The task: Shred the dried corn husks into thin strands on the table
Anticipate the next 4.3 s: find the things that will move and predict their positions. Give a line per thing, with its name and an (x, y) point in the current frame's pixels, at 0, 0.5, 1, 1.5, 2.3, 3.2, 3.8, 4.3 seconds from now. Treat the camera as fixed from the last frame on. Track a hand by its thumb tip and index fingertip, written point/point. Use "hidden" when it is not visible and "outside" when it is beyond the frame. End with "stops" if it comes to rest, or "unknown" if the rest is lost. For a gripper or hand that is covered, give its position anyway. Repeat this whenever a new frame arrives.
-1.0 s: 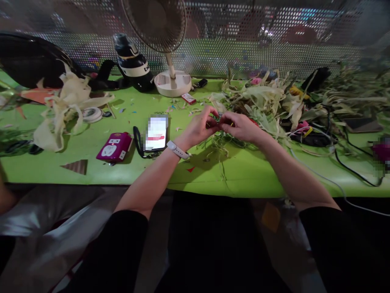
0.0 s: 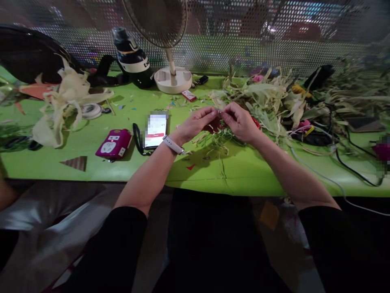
small pale corn husk strip: (219, 116) (218, 115) (217, 117) (218, 115) (216, 117) (214, 134) (218, 112) (218, 112)
yellow-handled scissors: hidden hidden hidden hidden (229, 118) (234, 126) stops
left hand: (221, 111)/(220, 121) (218, 109)/(217, 122) (220, 112)/(217, 123) (220, 114)/(216, 119) (219, 114)/(213, 122) (209, 135)/(208, 132) (217, 118)/(219, 111) (218, 117)/(217, 111)
right hand: (219, 114)/(219, 118) (218, 114)/(221, 119) (219, 119)/(218, 120) (221, 115)/(220, 116) (220, 119)/(217, 119) (222, 113)/(225, 114) (225, 109)/(225, 111) (221, 111)/(223, 113)

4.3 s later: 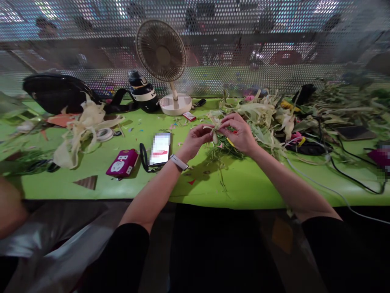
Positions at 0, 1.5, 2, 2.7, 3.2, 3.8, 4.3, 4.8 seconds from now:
left hand: (215, 134)/(214, 129) (216, 136)/(213, 132) (217, 137)/(214, 134) (215, 133)/(212, 128) (216, 136)/(215, 133) (214, 129)/(212, 131) (214, 130)/(205, 132) (212, 129)/(206, 126)

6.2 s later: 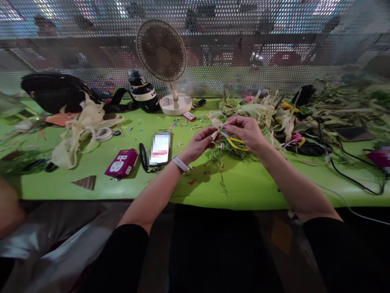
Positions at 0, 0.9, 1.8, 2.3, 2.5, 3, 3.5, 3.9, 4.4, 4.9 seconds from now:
left hand: (218, 136)/(219, 132) (219, 138)/(220, 138) (221, 141)/(223, 140) (222, 141)/(223, 139) (223, 141)/(223, 140) (222, 138)/(219, 139) (221, 136)/(220, 136) (221, 136)/(217, 138) (219, 133)/(215, 136) (217, 133)/(216, 134)
right hand: (223, 129)/(225, 128) (224, 131)/(225, 131) (225, 135)/(227, 135) (225, 136)/(227, 137) (224, 137)/(227, 138) (225, 134)/(225, 134) (223, 135)/(224, 135) (223, 133)/(223, 134) (221, 130)/(221, 131) (218, 131)/(220, 132)

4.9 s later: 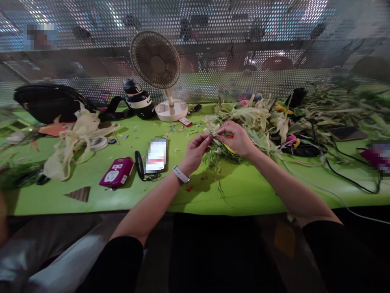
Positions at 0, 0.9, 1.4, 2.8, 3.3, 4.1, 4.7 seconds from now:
right hand: (214, 136)/(216, 137) (214, 138)/(214, 129) (218, 143)/(214, 143) (219, 139)/(216, 141) (219, 140)/(217, 142) (218, 141)/(217, 143) (218, 141)/(214, 143)

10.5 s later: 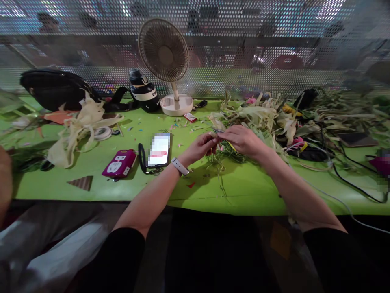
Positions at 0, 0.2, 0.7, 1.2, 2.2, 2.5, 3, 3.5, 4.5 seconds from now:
left hand: (221, 140)/(218, 145) (221, 140)/(216, 147) (219, 139)/(217, 144) (220, 140)/(218, 144) (219, 140)/(219, 144) (219, 138)/(218, 143) (222, 144)/(218, 134) (221, 143)/(218, 140) (221, 136)/(218, 142)

